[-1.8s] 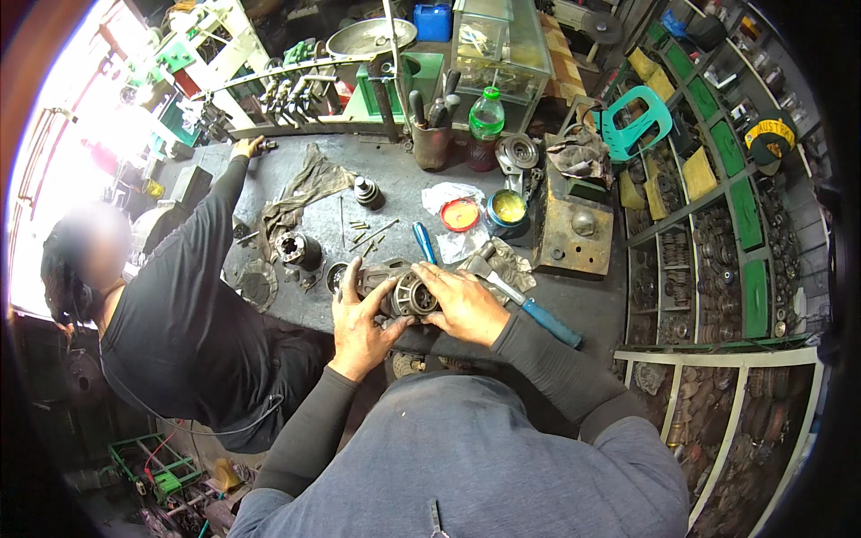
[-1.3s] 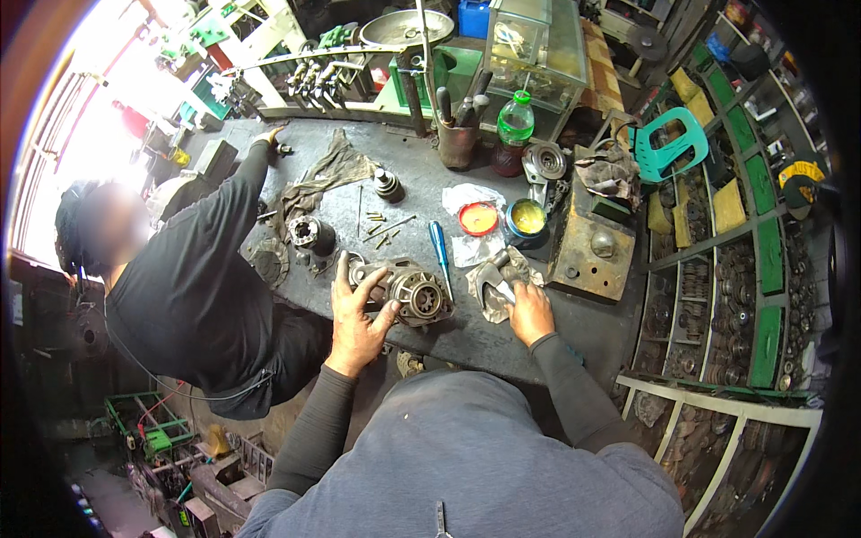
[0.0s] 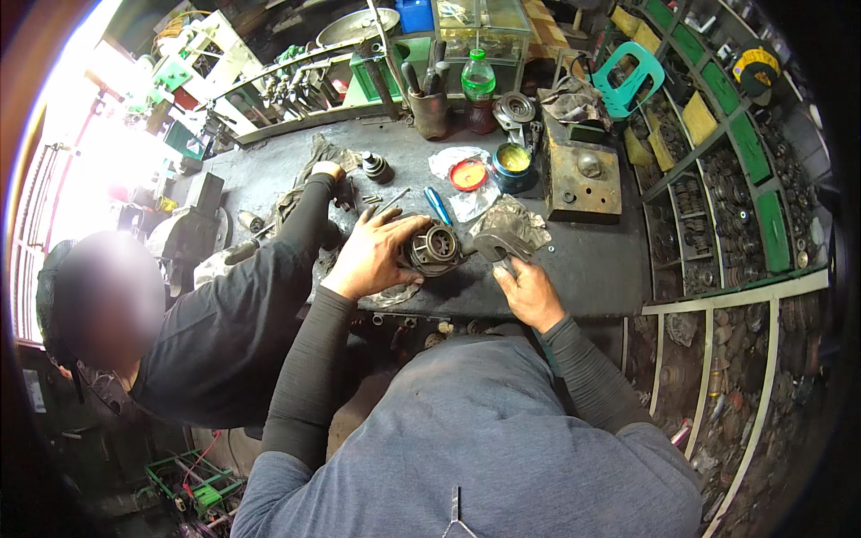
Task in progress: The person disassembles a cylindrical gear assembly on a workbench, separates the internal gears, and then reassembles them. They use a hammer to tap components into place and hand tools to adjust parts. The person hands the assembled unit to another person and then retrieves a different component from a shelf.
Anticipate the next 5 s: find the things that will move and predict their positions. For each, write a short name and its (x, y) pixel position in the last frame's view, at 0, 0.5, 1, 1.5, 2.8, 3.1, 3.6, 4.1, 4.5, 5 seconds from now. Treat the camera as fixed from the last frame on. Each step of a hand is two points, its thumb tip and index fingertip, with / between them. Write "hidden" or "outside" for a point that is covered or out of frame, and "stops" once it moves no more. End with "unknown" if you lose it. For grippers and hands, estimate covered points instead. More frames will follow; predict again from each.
blue-handled claw hammer: (511, 273) (509, 276) (469, 261) (471, 248) (522, 266) (530, 249) (533, 246) (526, 269) (529, 262) (518, 240)
silver pinion drive gear: (440, 243) (437, 246) hidden hidden (423, 261) (420, 260) (425, 256) stops
round ribbed metal bearing cover: (428, 246) (424, 244) (416, 246) (424, 249) (409, 259) (407, 258) (412, 255) stops
left hand: (418, 281)/(425, 219) (429, 273)/(427, 223) (428, 273)/(423, 215) (416, 276)/(419, 216) (422, 287)/(412, 228) (420, 294)/(410, 229) (420, 289)/(417, 224) (434, 281)/(427, 223) stops
right hand: (496, 272)/(499, 265) (490, 276)/(499, 281) (456, 270)/(457, 256) (466, 265)/(476, 263) (481, 233)/(478, 262) (468, 230)/(468, 261) (485, 221)/(482, 248) (490, 233)/(488, 262) (495, 248)/(501, 266) (478, 266)/(476, 252)

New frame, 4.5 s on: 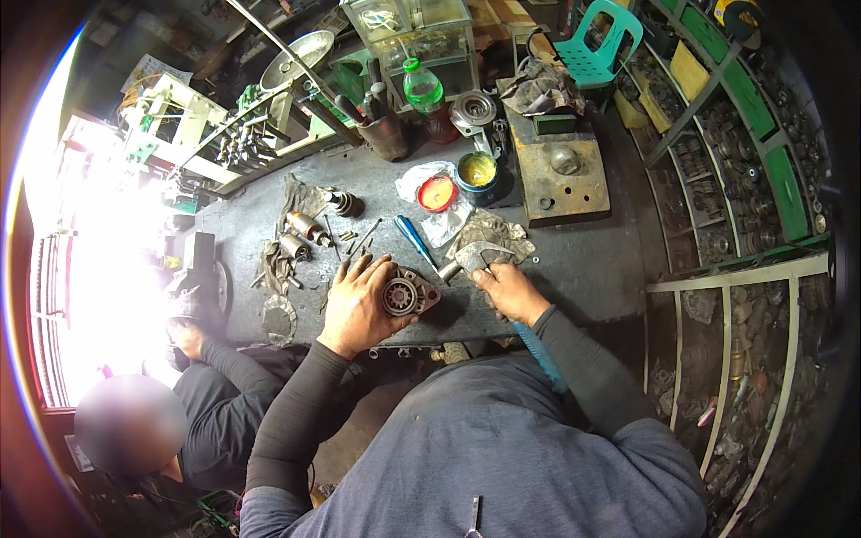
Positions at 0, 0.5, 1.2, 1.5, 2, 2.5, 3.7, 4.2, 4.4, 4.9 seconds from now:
cast metal starter housing: (412, 295) (407, 296) (400, 296) (399, 295) (380, 291) (476, 292) (479, 304) stops
blue-handled claw hammer: (500, 293) (462, 298) (451, 304) (490, 282) (543, 289) (594, 292) (513, 306) (523, 265) (516, 274) (528, 318)
silver pinion drive gear: (398, 296) (399, 296) (399, 297) (404, 295) (368, 283) (467, 281) hidden (493, 296) (492, 299) (486, 301)
round ribbed metal bearing cover: (387, 297) (389, 297) (390, 298) (391, 296) (354, 287) (458, 288) hidden (482, 302) (482, 304) (474, 305)
left hand: (411, 318)/(392, 266) (415, 315)/(392, 263) (400, 322)/(384, 257) (380, 326)/(377, 258) (372, 319)/(340, 262) (473, 332)/(446, 281) (472, 293)/(462, 270) (469, 300)/(459, 278) (470, 301)/(459, 279) (464, 305)/(454, 282)
right hand: (472, 272)/(484, 287) (444, 307)/(443, 290) (439, 320)/(438, 301) (469, 297)/(479, 286) (527, 292)/(539, 287) (573, 296)/(588, 298) (508, 322)/(505, 309) (505, 283)/(509, 273) (511, 292)/(518, 282) (522, 329)/(524, 318)

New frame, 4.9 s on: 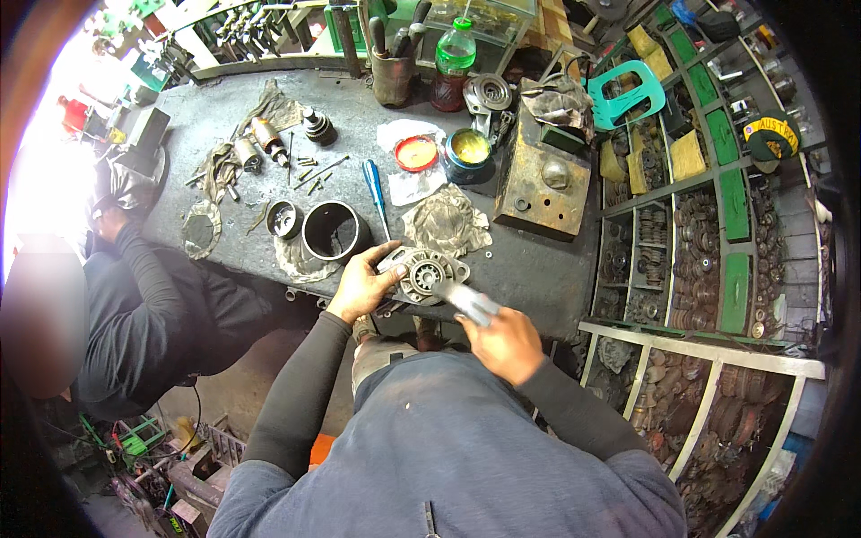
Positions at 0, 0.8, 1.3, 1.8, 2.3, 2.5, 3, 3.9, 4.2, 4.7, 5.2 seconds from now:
cast metal starter housing: (422, 276) (423, 271) (424, 273) (421, 269) (418, 270) (427, 274) (430, 239) (436, 273) (426, 277) (438, 275) (441, 277)
blue-handled claw hammer: (474, 307) (468, 291) (462, 254) (471, 294) (480, 264) (508, 274) (512, 293) stops
silver pinion drive gear: (428, 276) (429, 273) (430, 273) (422, 270) (420, 271) (422, 272) (429, 218) (432, 270) (421, 275) (427, 278) (429, 277)
round ribbed metal bearing cover: (414, 276) (417, 274) (417, 275) (410, 271) (408, 271) (409, 272) (422, 224) (418, 269) (407, 275) (432, 288) (435, 287)
left hand: (405, 272)/(401, 245) (408, 267)/(399, 241) (408, 267)/(401, 244) (404, 265)/(397, 240) (397, 267)/(386, 237) (410, 312)/(405, 245) (422, 259)/(396, 231) (407, 300)/(408, 246) (400, 305)/(398, 251) (428, 308)/(429, 247) (431, 305)/(431, 247)
right hand: (465, 315)/(469, 304) (453, 311)/(453, 299) (456, 271)/(465, 267) (461, 312)/(464, 295) (469, 280)/(474, 272) (496, 283)/(504, 287) (501, 301)/(508, 305) (502, 304)/(510, 306) (505, 302)/(512, 305) (502, 305)/(511, 312) (505, 304)/(513, 305)

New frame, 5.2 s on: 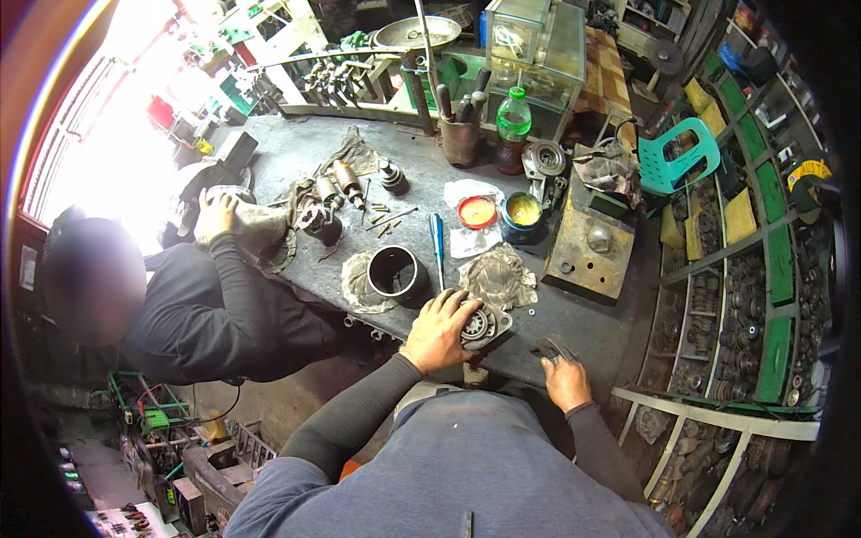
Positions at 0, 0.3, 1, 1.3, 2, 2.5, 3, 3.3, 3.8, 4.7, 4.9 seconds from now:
cast metal starter housing: (484, 327) (483, 326) (465, 309) (455, 319) (463, 331) (475, 321) (473, 318) (470, 330) (469, 326) (429, 298) (423, 283)
silver pinion drive gear: (474, 325) (472, 325) hidden hidden hidden (462, 318) (456, 314) hidden hidden hidden hidden
round ribbed metal bearing cover: (478, 335) (477, 335) hidden hidden (450, 306) (457, 328) (455, 324) (447, 308) hidden hidden hidden
left hand: (473, 351)/(479, 298) (472, 352)/(478, 298) (440, 299)/(464, 281) (420, 292)/(463, 293) (467, 328)/(454, 294) (476, 349)/(454, 284) (481, 347)/(457, 290) (475, 331)/(456, 291) (431, 295)/(468, 295) (376, 279)/(415, 267) (382, 253)/(414, 252)
right hand: (543, 361)/(551, 362) (542, 362)/(551, 362) (540, 360)/(547, 364) (539, 362)/(546, 361) (539, 360)/(548, 365) (541, 363)/(549, 365) (540, 361)/(550, 364) (543, 364)/(552, 363) (539, 345)/(562, 312) (444, 314)/(462, 270) (436, 294)/(461, 251)

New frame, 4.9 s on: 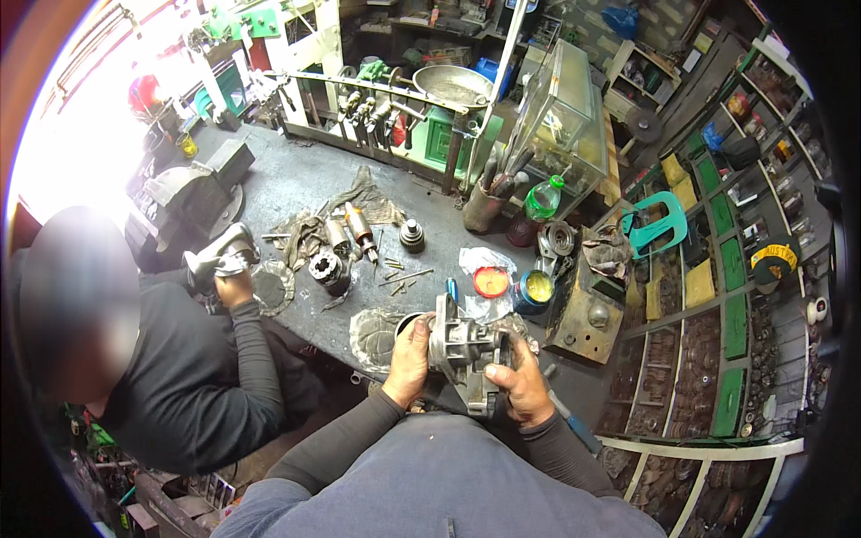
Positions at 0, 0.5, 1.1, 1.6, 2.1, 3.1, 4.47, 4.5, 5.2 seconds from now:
cast metal starter housing: (464, 352) (461, 349) (469, 351) (467, 347) (489, 350) (501, 354) stops
silver pinion drive gear: hidden hidden hidden hidden (435, 346) (442, 352) (376, 333) (371, 338) (393, 343)
dark worn pinion drive gear: (412, 235) (412, 235) (412, 235) (412, 235) (412, 235) (412, 235) (412, 235) (412, 235) (459, 320)
round ribbed metal bearing cover: hidden hidden hidden (429, 338) (415, 344) (418, 347) (357, 317) stops
left hand: (420, 319)/(442, 316) (424, 311)/(441, 309) (439, 319)/(439, 312) (445, 369)/(442, 312) (432, 376)/(434, 317) (441, 384)/(437, 322) (381, 339)/(390, 319) (367, 333)/(384, 320) (372, 341)/(402, 325)
right hand: (486, 367)/(497, 323) (485, 353)/(482, 325) (482, 355)/(485, 331) (483, 355)/(483, 322) (506, 349)/(490, 325) (453, 364)/(459, 339) (409, 280)/(432, 250) (411, 268)/(441, 232) (466, 315)/(450, 304)

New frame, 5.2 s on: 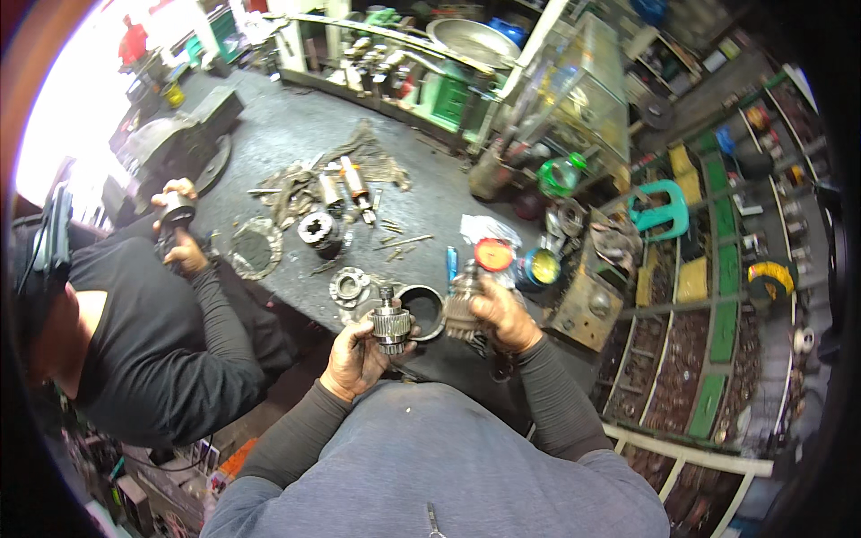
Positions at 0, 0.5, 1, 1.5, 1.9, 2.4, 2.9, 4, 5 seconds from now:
silver pinion drive gear: (390, 323) (442, 347) (436, 348) (430, 345) (431, 345) (435, 347) stops
dark worn pinion drive gear: (464, 305) (487, 356) (476, 356) (469, 352) (472, 353) (474, 353) (474, 351) (479, 354) (486, 357)
left hand: (368, 320)/(399, 302) (425, 340)/(449, 329) (420, 336)/(441, 335) (413, 335)/(437, 334) (414, 335)/(438, 332) (418, 338)/(440, 328) (417, 335)/(440, 325) (418, 336)/(442, 327) (423, 341)/(444, 329)
right hand: (472, 301)/(453, 284) (491, 351)/(468, 324) (488, 342)/(465, 325) (480, 337)/(465, 318) (484, 340)/(472, 317) (484, 342)/(474, 318) (486, 341)/(471, 318) (489, 343)/(477, 316) (470, 372)/(485, 321)

